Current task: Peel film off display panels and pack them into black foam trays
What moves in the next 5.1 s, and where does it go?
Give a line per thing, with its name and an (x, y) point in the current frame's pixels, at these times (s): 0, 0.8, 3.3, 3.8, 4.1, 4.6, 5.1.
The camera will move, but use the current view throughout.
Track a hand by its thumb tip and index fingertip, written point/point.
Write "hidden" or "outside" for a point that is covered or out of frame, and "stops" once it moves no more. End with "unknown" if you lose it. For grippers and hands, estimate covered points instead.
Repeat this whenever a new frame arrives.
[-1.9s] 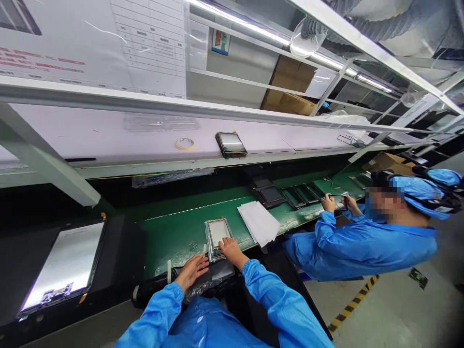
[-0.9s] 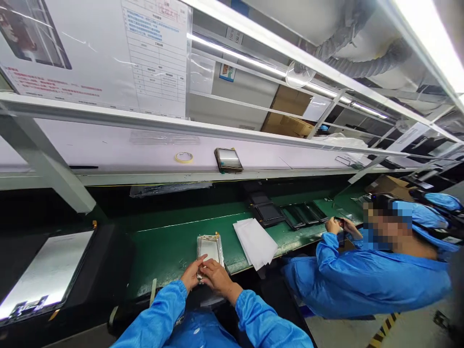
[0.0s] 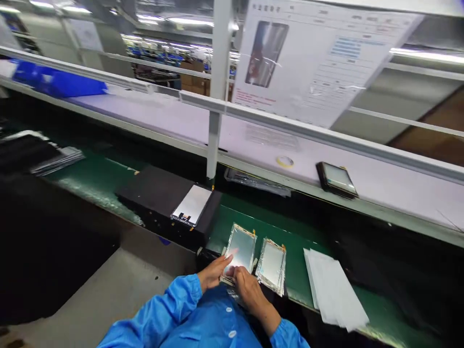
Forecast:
gold-framed glass touch panel: (240, 252) (224, 289) (234, 268) (243, 263) (317, 235) (342, 184) (344, 189)
stack of gold-framed glass panels: (337, 180) (337, 180) (337, 180) (337, 180) (337, 180) (339, 194) (341, 197)
left hand: (233, 257)/(238, 254) (215, 287)/(224, 286) (235, 270)/(235, 274) (245, 262)/(245, 266) (317, 229)/(314, 232) (337, 176)/(331, 175) (340, 192)/(339, 185)
right hand: (235, 281)/(231, 282) (259, 272)/(257, 277) (256, 278)/(257, 281) (269, 270)/(264, 279) (337, 247)/(334, 231) (356, 187)/(354, 183) (350, 200)/(351, 196)

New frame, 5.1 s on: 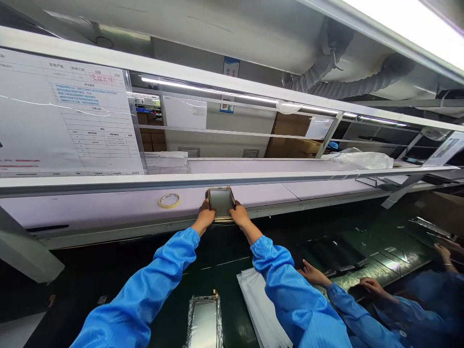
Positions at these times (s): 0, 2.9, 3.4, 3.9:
left hand: (216, 208)/(215, 200) outside/(230, 334) unknown

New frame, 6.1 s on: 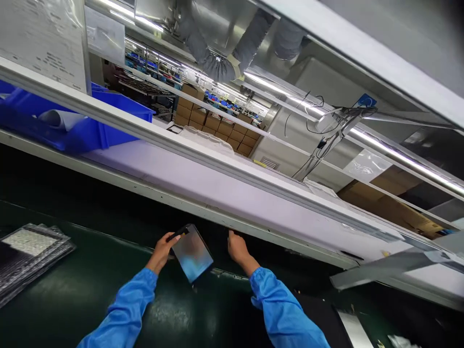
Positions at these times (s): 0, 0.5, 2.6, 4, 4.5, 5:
silver-backed LCD panel: (191, 253) outside outside stops
left hand: (182, 235)/(179, 236) (232, 321)/(229, 313) outside unknown
right hand: (231, 241)/(228, 230) outside/(263, 333) outside unknown

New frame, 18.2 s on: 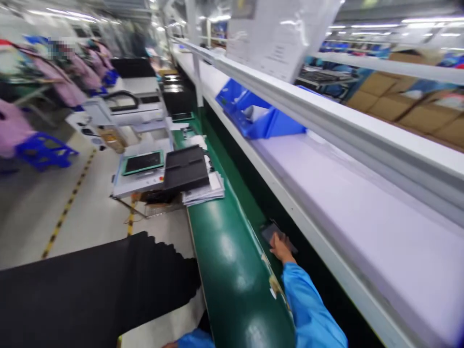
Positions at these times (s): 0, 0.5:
dark LCD panel: (276, 236) (281, 247)

